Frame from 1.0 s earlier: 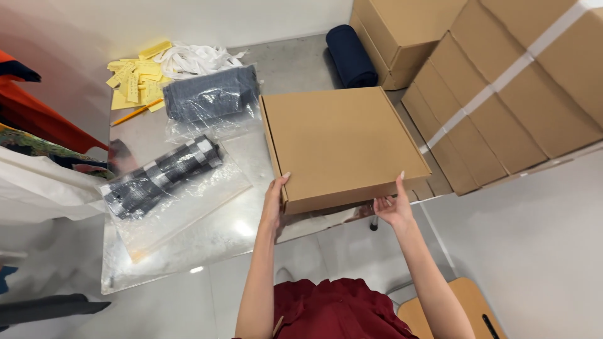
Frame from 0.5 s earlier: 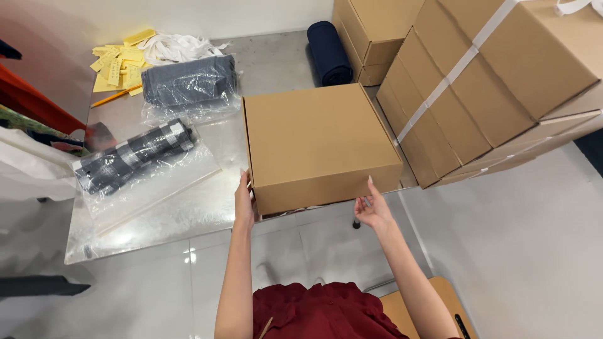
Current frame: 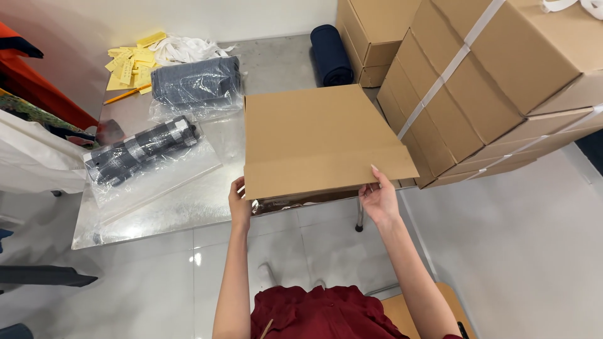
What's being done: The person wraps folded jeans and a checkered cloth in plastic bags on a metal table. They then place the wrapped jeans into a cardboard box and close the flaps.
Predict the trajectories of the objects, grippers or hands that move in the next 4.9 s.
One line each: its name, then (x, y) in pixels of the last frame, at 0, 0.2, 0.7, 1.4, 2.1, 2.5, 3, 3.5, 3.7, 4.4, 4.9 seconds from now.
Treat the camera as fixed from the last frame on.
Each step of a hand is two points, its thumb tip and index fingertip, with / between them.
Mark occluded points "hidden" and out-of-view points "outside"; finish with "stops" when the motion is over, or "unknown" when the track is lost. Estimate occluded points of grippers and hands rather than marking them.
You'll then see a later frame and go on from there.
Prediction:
brown cardboard box with hinged lid: (320, 146) (321, 146) (317, 134) (310, 106) (316, 104) stops
folded jeans in plastic bag: (196, 84) (196, 84) (196, 84) (196, 84) (196, 84) (196, 84) (199, 85) (200, 86) (200, 84) (205, 93) (209, 91)
left hand: (253, 186)/(248, 177) (256, 184)/(245, 169) (236, 100)/(237, 105) (249, 53)/(246, 53) (191, 86)/(198, 88) (161, 93)/(162, 98) (160, 73)/(152, 101) (158, 63)/(163, 89) (155, 61)/(163, 84) (167, 71)/(144, 94) (173, 68)/(161, 81)
right hand: (372, 166)/(374, 172) (380, 161)/(379, 166) (396, 105)/(389, 100) (380, 62)/(374, 58) (306, 62)/(300, 61) (275, 63)/(269, 62) (258, 75)/(253, 75) (266, 93)/(262, 92) (262, 98)/(258, 97) (269, 107)/(266, 105) (276, 110)/(272, 108)

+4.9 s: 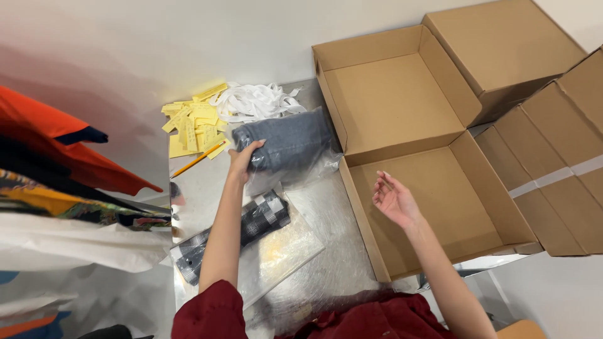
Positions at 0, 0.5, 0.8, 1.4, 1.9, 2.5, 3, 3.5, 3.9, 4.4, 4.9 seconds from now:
brown cardboard box with hinged lid: (408, 153) (408, 153) (408, 153) (408, 153) (402, 152) (409, 151) (432, 169) (468, 200) (488, 226) (449, 224) (445, 222)
folded jeans in plastic bag: (284, 143) (273, 145) (371, 166) (397, 170) (387, 175) (387, 175) (387, 175) (387, 175) hidden hidden hidden
left hand: (267, 138)/(242, 146) (237, 165)/(239, 167) (343, 171)/(339, 173) (409, 175)/(383, 174) (349, 115)/(324, 121) (347, 117)/(342, 120) (365, 177)/(362, 174) (400, 198)/(380, 177) (437, 264)/(454, 236) (416, 323)/(419, 288) (410, 322)/(416, 285)
right hand: (387, 177)/(380, 173) (380, 153)/(367, 155) (478, 140)/(435, 148) (458, 165)/(463, 161) (476, 163)/(470, 147) (480, 163)/(470, 152) (528, 146)/(540, 132) outside outside (575, 286)/(551, 253) (559, 282)/(542, 252)

